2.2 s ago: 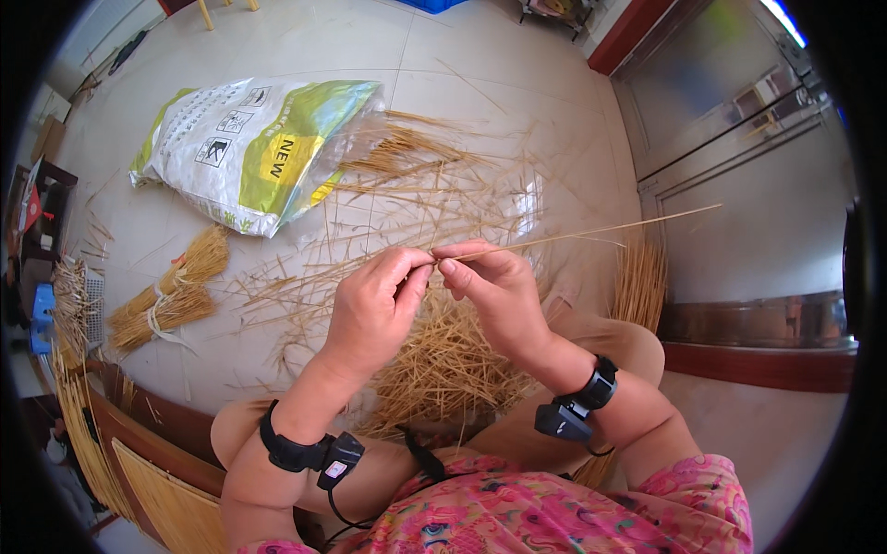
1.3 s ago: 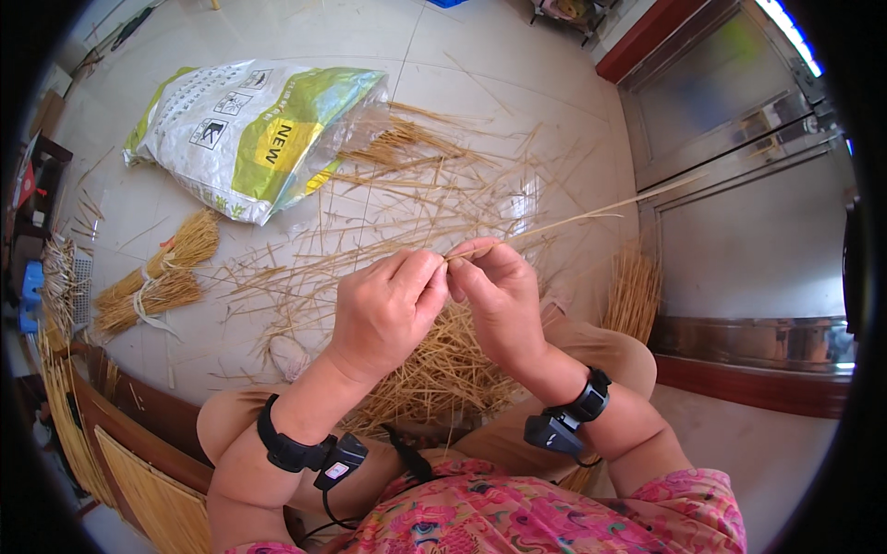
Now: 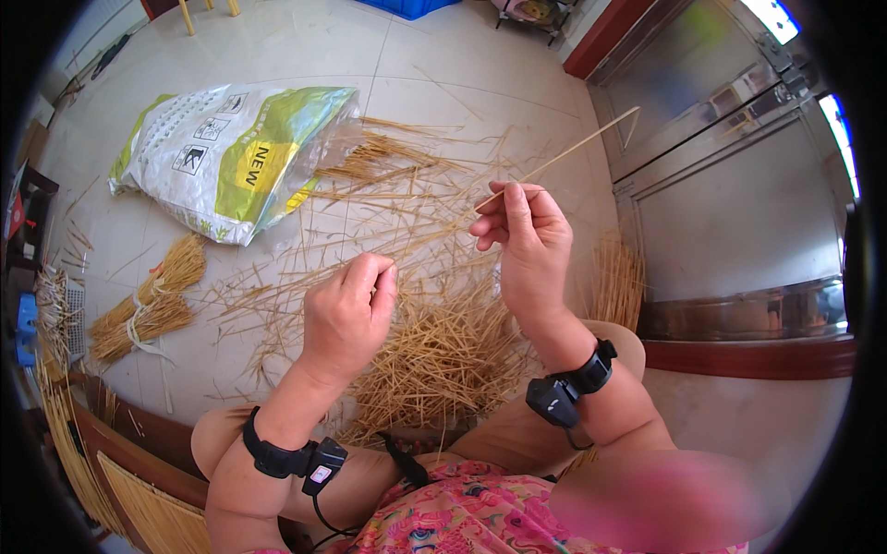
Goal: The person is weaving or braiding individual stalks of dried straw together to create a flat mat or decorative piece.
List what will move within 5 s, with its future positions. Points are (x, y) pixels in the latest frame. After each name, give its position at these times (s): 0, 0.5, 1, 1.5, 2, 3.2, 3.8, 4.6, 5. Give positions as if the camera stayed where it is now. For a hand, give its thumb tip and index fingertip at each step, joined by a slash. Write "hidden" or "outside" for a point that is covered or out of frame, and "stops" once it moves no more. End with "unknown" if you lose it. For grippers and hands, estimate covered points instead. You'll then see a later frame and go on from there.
long dried straw stalk: (485, 202) (486, 199) (471, 205) (479, 205) (484, 210) (456, 211) (468, 226) stops
left hand: (387, 272)/(384, 271) (393, 277)/(385, 277) (384, 269)/(377, 270) (386, 271)/(383, 273) (389, 273)/(387, 273) (389, 268)/(387, 270) (405, 282)/(403, 284) stops
right hand: (515, 185)/(494, 192) (478, 205)/(490, 214) (467, 216)/(460, 209) (497, 199)/(485, 196) (497, 204)/(489, 204) (437, 250)/(432, 243) (469, 230)/(458, 229) (471, 227)/(462, 228) (476, 225)/(468, 227)

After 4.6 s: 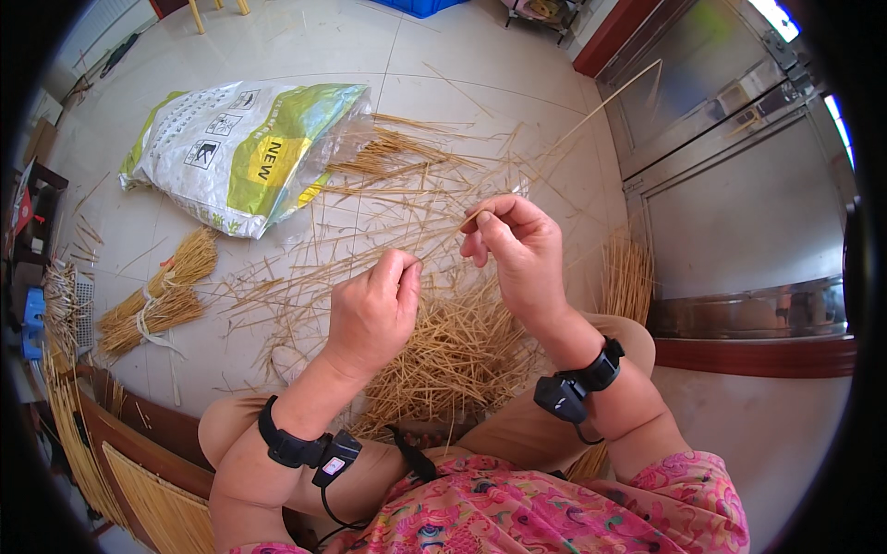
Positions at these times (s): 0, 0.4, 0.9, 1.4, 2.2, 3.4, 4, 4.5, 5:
long dried straw stalk: (478, 213) (482, 213) (490, 220) (463, 206) (473, 228) (466, 229) (466, 222) (472, 229) (452, 227)
right hand: (482, 217)/(473, 217) (487, 214)/(480, 217) (477, 218)/(473, 229) (430, 272)/(440, 270) (473, 224)/(467, 234) (464, 241)/(454, 238) (463, 236)/(455, 236) (464, 237)/(454, 241) (424, 288)/(430, 287)

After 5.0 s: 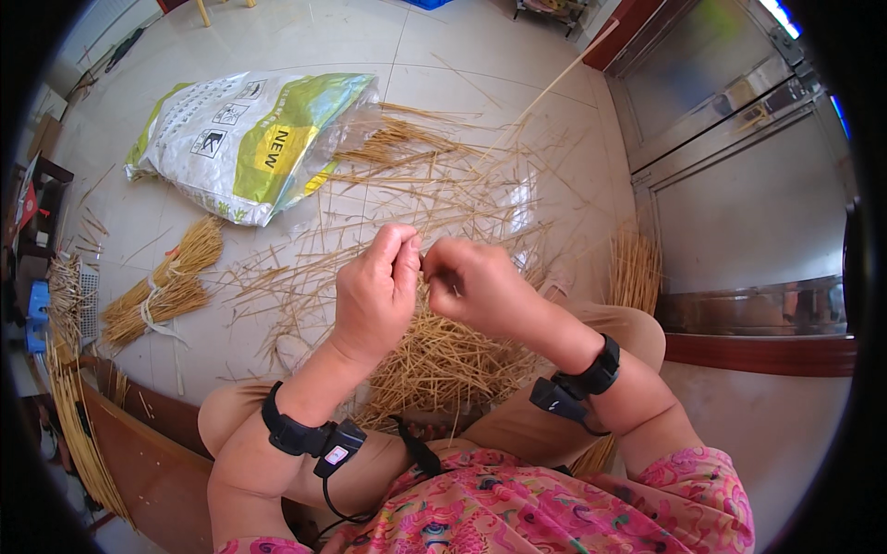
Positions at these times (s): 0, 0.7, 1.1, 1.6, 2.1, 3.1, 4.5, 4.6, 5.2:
long dried straw stalk: (460, 211) (485, 220) (478, 217) (480, 220) (481, 221) (464, 216) (459, 209) (457, 210) (380, 225)
left hand: (415, 242)/(414, 238) (431, 252)/(431, 253) (428, 251)/(428, 252) (427, 251)/(427, 258) (432, 254)/(433, 254) (427, 247)/(431, 257) (383, 242)/(385, 240) (380, 243)/(382, 242) (331, 236)/(335, 236)
right hand: (431, 273)/(438, 271) (448, 247)/(445, 241) (449, 240)/(447, 243) (451, 241)/(446, 239) (457, 243)/(449, 237) (456, 228)/(444, 225) (572, 142)/(563, 129) (591, 138)/(577, 126) (629, 163)/(618, 188)

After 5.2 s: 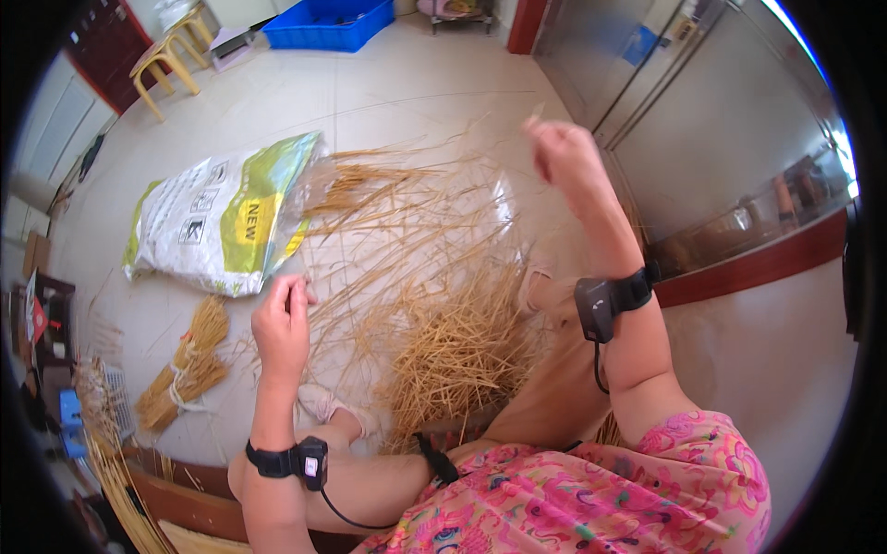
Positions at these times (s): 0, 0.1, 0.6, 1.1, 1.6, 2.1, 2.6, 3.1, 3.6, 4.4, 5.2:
long dried straw stalk: (340, 263) (339, 269) (469, 195) (682, 81) (713, 327) hidden hidden hidden hidden hidden hidden
left hand: (301, 283)/(305, 283) (305, 271)/(309, 267) (425, 229)/(423, 216) (286, 198)/(242, 175) (271, 209)/(235, 189) (262, 244)/(232, 221) (190, 364)/(183, 344) (347, 430)/(350, 425) (351, 465)/(345, 464) (321, 483)/(304, 491) (340, 498)/(314, 498)
right hand: (537, 134)/(538, 161) (457, 267)/(470, 255) (342, 313)/(326, 295) (529, 70)/(506, 63) (719, 284)/(717, 285) (629, 421)/(630, 420) (637, 334)/(639, 329) (661, 196)/(655, 173) (417, 253)/(400, 233) (460, 212)/(455, 195) (451, 241)/(444, 223)

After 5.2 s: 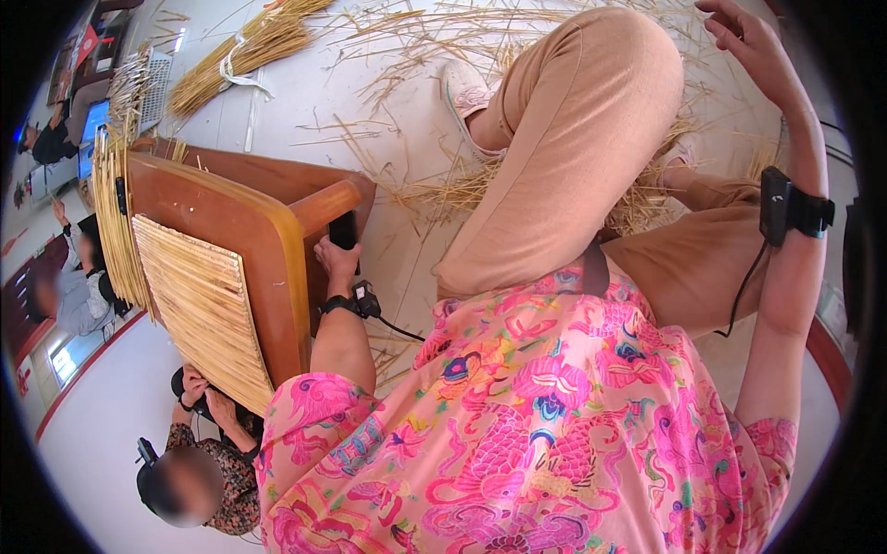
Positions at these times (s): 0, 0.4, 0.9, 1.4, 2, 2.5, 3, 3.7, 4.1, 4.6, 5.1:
black smartphone: (342, 231) (350, 237) (342, 236) (340, 238) (340, 241) (339, 239) (338, 257) (338, 257) (338, 257) (338, 257) hidden
left hand: (358, 245)/(328, 235) (353, 256)/(336, 225) (347, 223)/(321, 249) (355, 228)/(339, 254) (345, 228)/(327, 250) (349, 230)/(326, 248) (383, 234)/(363, 222) (439, 185)/(438, 176) (404, 93)/(406, 83) (414, 31)/(420, 19) outside
right hand: (714, 29)/(706, 12) (709, 29)/(701, 12) (707, 31)/(697, 14) (714, 39)/(701, 19) (710, 35)/(699, 17) (709, 34)/(697, 14) (705, 36)/(695, 19) (702, 60)/(694, 41) (710, 68)/(703, 49) (745, 124)/(741, 101) (740, 102)/(732, 69)

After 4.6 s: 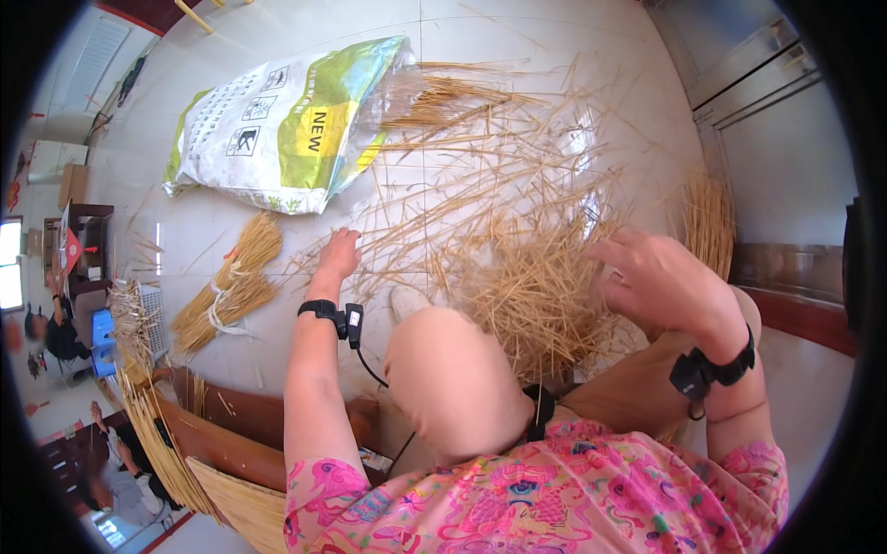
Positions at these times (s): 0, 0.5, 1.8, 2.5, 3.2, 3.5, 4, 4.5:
white and green woven sack: (284, 127) (284, 127) (296, 128) (266, 128) (295, 121) stops
left hand: (356, 253)/(357, 238) (374, 179)/(383, 160) (388, 133)/(391, 120) (300, 79)/(292, 64) (405, 90)/(409, 73) (419, 95)/(428, 63) (420, 101)/(431, 84) (416, 88)/(415, 75)
right hand: (608, 284)/(604, 258) (596, 276)/(587, 244) (595, 238)/(582, 196) (596, 230)/(582, 190) (598, 218)/(586, 185) (607, 214)/(589, 177) (617, 215)/(599, 176) (619, 226)/(600, 192)

